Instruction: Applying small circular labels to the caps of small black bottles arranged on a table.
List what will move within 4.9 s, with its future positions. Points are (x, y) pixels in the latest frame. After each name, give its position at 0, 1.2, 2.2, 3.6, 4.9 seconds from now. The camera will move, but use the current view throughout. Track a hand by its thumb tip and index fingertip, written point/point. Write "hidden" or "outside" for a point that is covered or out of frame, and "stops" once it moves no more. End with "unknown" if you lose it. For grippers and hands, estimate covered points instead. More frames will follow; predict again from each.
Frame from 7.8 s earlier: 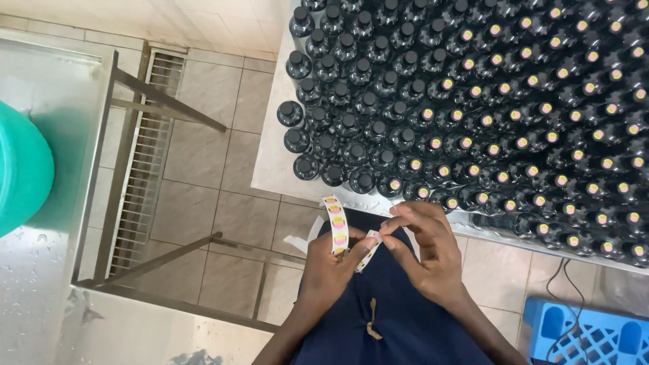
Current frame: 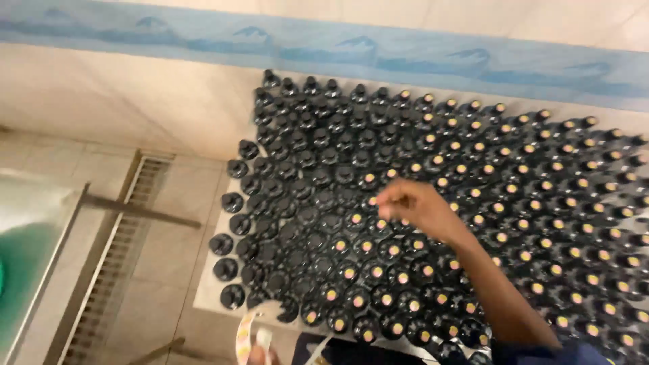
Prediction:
white strip of round labels: (244, 335) outside outside outside outside
left hand: (256, 339)/(272, 362) outside outside outside outside
right hand: (381, 210)/(378, 207) outside outside outside outside

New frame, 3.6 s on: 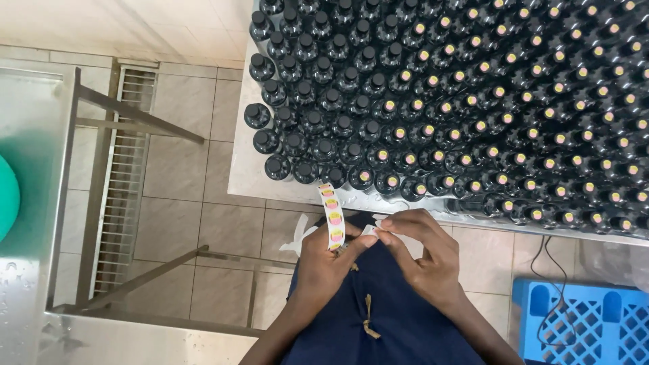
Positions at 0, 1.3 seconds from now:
round pink and yellow label: (386, 223) (437, 187)
left hand: (372, 238)/(364, 238) (387, 248)/(372, 251)
right hand: (382, 236)/(386, 225) (400, 248)/(422, 220)

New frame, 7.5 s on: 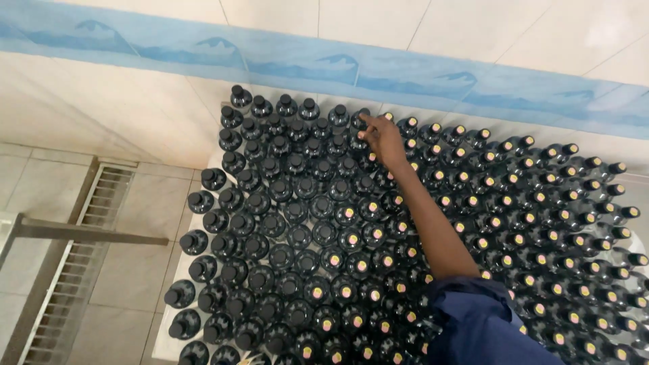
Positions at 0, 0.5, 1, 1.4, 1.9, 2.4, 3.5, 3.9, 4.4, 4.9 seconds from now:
right hand: (358, 130)/(360, 127) (369, 128)/(367, 126) outside outside outside outside outside outside outside outside

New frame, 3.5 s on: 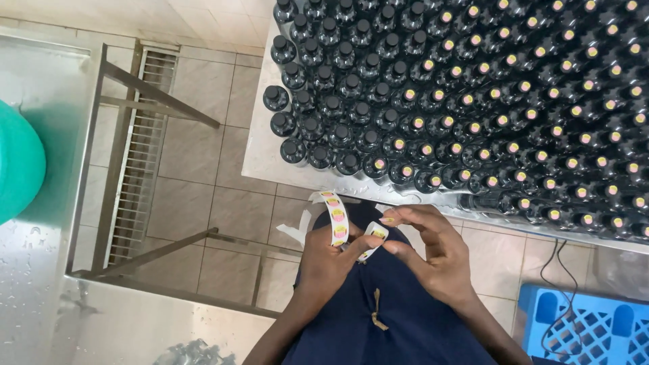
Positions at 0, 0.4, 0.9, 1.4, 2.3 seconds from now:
white strip of round labels: (339, 222) (353, 214) (341, 211) (333, 198) (401, 165)
round pink and yellow label: (387, 220) (402, 203) (393, 184) (384, 166) (472, 122)
left hand: (378, 236)/(364, 249) (385, 232)/(382, 203) (367, 222)/(365, 220) (371, 212)/(359, 220) (434, 180)/(421, 191)
right hand: (390, 245)/(402, 213) (399, 227)/(405, 199) (383, 215)/(381, 199) (377, 208)/(381, 178) (454, 166)/(473, 130)

